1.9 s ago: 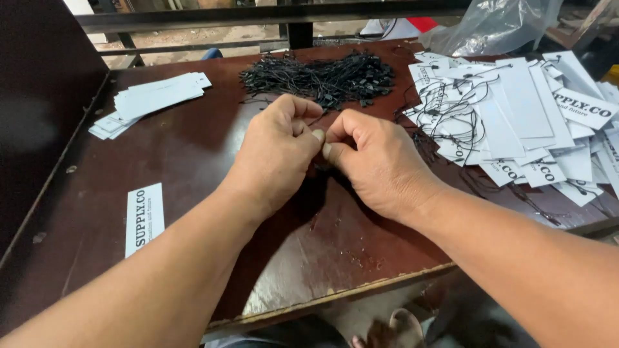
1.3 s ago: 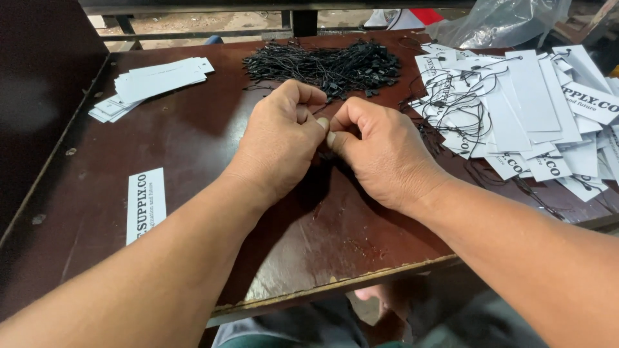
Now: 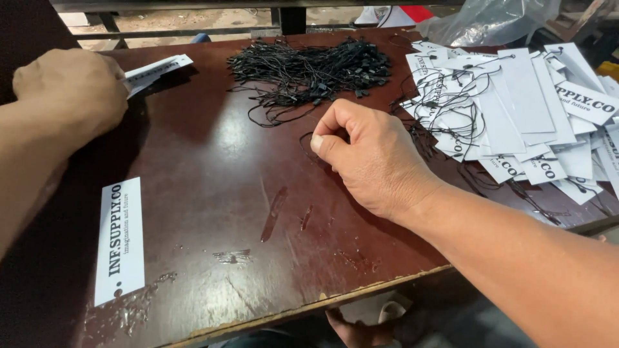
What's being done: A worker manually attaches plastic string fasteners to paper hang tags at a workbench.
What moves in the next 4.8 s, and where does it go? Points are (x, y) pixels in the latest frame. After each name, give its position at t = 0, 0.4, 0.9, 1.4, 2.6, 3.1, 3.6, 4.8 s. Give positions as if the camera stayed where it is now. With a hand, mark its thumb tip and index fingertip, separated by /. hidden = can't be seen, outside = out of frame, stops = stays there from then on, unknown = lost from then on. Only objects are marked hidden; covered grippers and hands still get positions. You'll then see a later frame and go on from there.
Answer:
white paper hang tag: (150, 74) (150, 75) (157, 85) (261, 91) (294, 126) (301, 136) (296, 138) (291, 159)
black string fastener: (305, 140) (307, 140) (307, 141) (304, 140) (323, 133) (324, 131) (321, 136) (332, 126)
left hand: (106, 89)/(112, 87) (96, 90)/(95, 87) (143, 96)/(95, 85) (255, 113)/(255, 98) (304, 150)/(320, 117) (312, 152)/(333, 119) (319, 153)/(327, 136) (315, 146)/(326, 115)
right hand: (316, 140)/(323, 151) (317, 141)/(324, 152) (317, 141)/(323, 152) (318, 136)/(318, 146) (326, 123)/(328, 133) (328, 120)/(330, 133) (326, 122)/(328, 132) (337, 117)/(334, 127)

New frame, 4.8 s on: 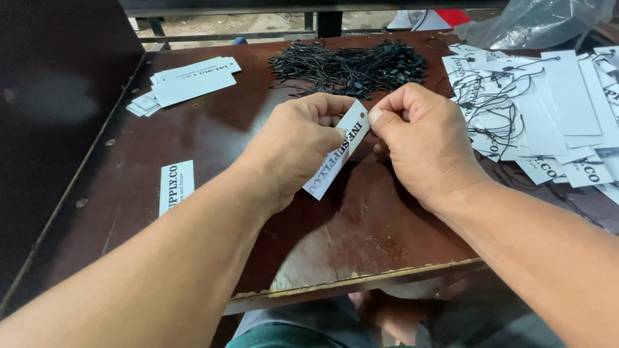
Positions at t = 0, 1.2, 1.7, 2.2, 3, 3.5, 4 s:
white paper hang tag: (338, 149) (379, 160) (379, 164) (378, 162) (522, 38) (569, 34) (565, 99)
black string fastener: (370, 124) (377, 117) (371, 128) (361, 127) (518, 16) (565, 4) hidden
left hand: (355, 141)/(366, 113) (353, 118)/(357, 131) (349, 118)/(341, 128) (350, 122)/(345, 132) (346, 137)/(349, 147) (364, 139)/(360, 154) (358, 141)/(357, 154)
right hand: (376, 115)/(373, 125) (365, 119)/(361, 137) (361, 129)/(351, 134) (359, 127)/(350, 133) (525, 33)/(531, 33) (579, 1)/(588, 11) (588, 38)/outside

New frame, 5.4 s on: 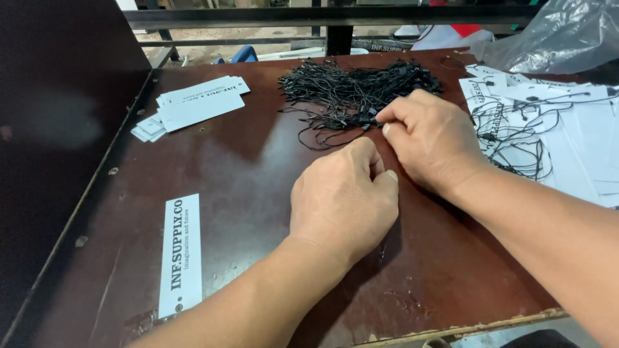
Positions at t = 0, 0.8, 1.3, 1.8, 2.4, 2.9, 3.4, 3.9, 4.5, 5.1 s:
black string fastener: hidden hidden (374, 127) (394, 124) (389, 128) (410, 124) (423, 147) (429, 148) (442, 141) (404, 146)
left hand: (377, 177)/(371, 190) (376, 178)/(371, 190) (376, 177)/(371, 190) (376, 180)/(370, 189) (374, 182)/(371, 189) (377, 179)/(371, 189) (379, 179)/(374, 187) (407, 146)/(408, 146) (398, 139)/(398, 145) (399, 129)/(399, 133)
right hand: (395, 123)/(382, 122) (397, 128)/(385, 135) (383, 131)/(387, 131) (406, 123)/(396, 117) (407, 129)/(399, 136) (419, 113)/(423, 124) (460, 140)/(450, 141) (455, 159)/(451, 156) (522, 139)/(511, 130) (436, 172)/(436, 147)

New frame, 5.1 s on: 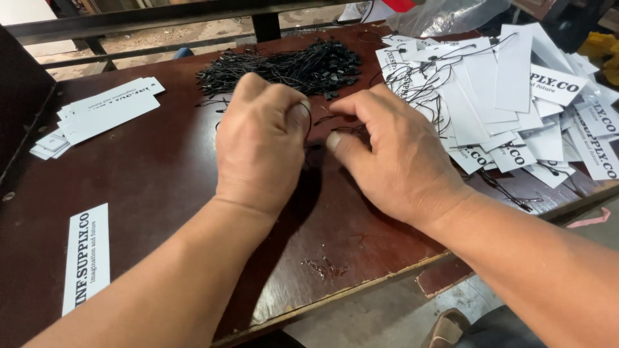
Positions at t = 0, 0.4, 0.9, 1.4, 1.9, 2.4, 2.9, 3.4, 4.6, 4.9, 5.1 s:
white paper hang tag: (112, 118) (112, 118) (112, 118) (112, 118) (112, 118) (112, 118) (112, 118) (125, 106) (253, 102) (225, 89) (204, 91)
black string fastener: (308, 121) (330, 125) (303, 128) (279, 145) (271, 142) (252, 145) (259, 136) (267, 130) (275, 116) (286, 136) (278, 119)
left hand: (298, 104)/(300, 108) (318, 122)/(319, 127) (257, 138)/(261, 141) (243, 128)/(243, 142) (238, 138)/(249, 131) (244, 133)/(251, 122) (245, 129)/(251, 121) (108, 120)/(73, 107) (210, 128)/(239, 107) (208, 136)/(208, 90) (184, 93)/(176, 99)
right hand: (335, 140)/(333, 116) (342, 142)/(323, 121) (348, 125)/(347, 142) (345, 129)/(335, 115) (312, 127)/(297, 118) (252, 149)/(247, 146) (268, 148)/(273, 152) (275, 130)/(279, 149) (284, 117)/(288, 124) (292, 114)/(293, 124) (290, 118)/(290, 128)

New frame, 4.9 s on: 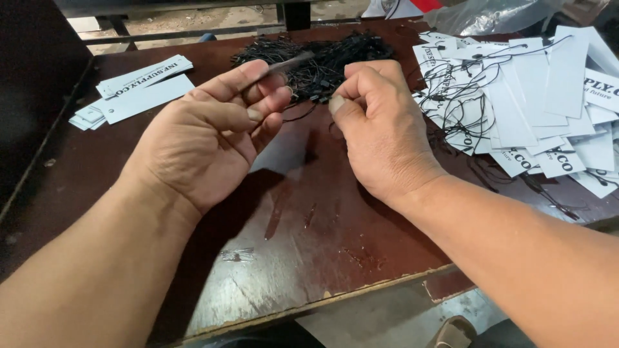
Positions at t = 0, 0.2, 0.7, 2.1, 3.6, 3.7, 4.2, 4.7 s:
white paper hang tag: (279, 71) (258, 71) (304, 144) (305, 151) (341, 122) (340, 114) (362, 93) (395, 66)
black string fastener: (331, 124) (325, 105) (323, 108) (326, 103) (318, 93) (320, 88) (275, 65) (243, 86)
left hand: (259, 117)/(261, 70) (239, 71)/(232, 77) (297, 109)/(299, 99) (318, 96)/(324, 117) (295, 97)/(299, 115) (294, 99)/(298, 115) (234, 72)/(252, 70) (238, 72)/(225, 82)
right hand: (340, 101)/(341, 112) (338, 105)/(338, 116) (330, 107)/(335, 121) (326, 101)/(338, 125) (365, 100)/(349, 94) (359, 103)/(347, 87) (366, 99)/(368, 71) (397, 72)/(400, 61)

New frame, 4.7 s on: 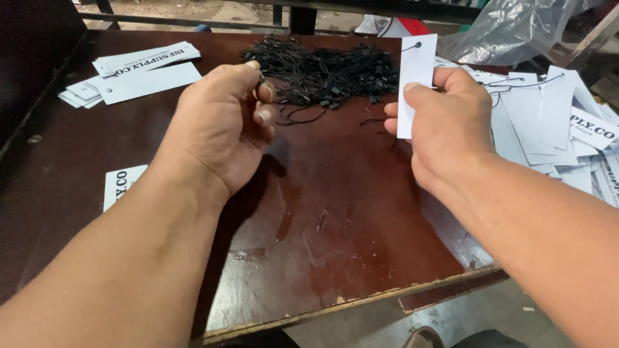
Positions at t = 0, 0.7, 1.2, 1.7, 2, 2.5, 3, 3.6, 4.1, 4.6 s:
white paper hang tag: (415, 85) (477, 85) (484, 113) stops
black string fastener: (263, 85) (356, 118) (331, 103) (320, 102) (326, 102) (334, 108) (333, 107) (332, 109) hidden hidden
black string fastener: hidden hidden hidden hidden hidden hidden (365, 105) (377, 96) (380, 97) (382, 98)
left hand: (259, 70)/(247, 79) (320, 128)/(320, 132) (319, 129)/(322, 133) (309, 127)/(316, 131) (313, 130)/(320, 134) (320, 134)/(324, 140) (320, 134)/(323, 142) (321, 134)/(324, 140) (373, 104)/(372, 81) (351, 87)/(355, 94)
right hand: (411, 91)/(415, 80) (483, 87)/(476, 64) (521, 86)/(528, 63) (357, 101)/(343, 96) (378, 105)/(378, 87) (384, 105)/(374, 106) (379, 106)/(375, 118) (394, 97)/(384, 95) (386, 109)/(388, 98) (411, 115)/(401, 110)

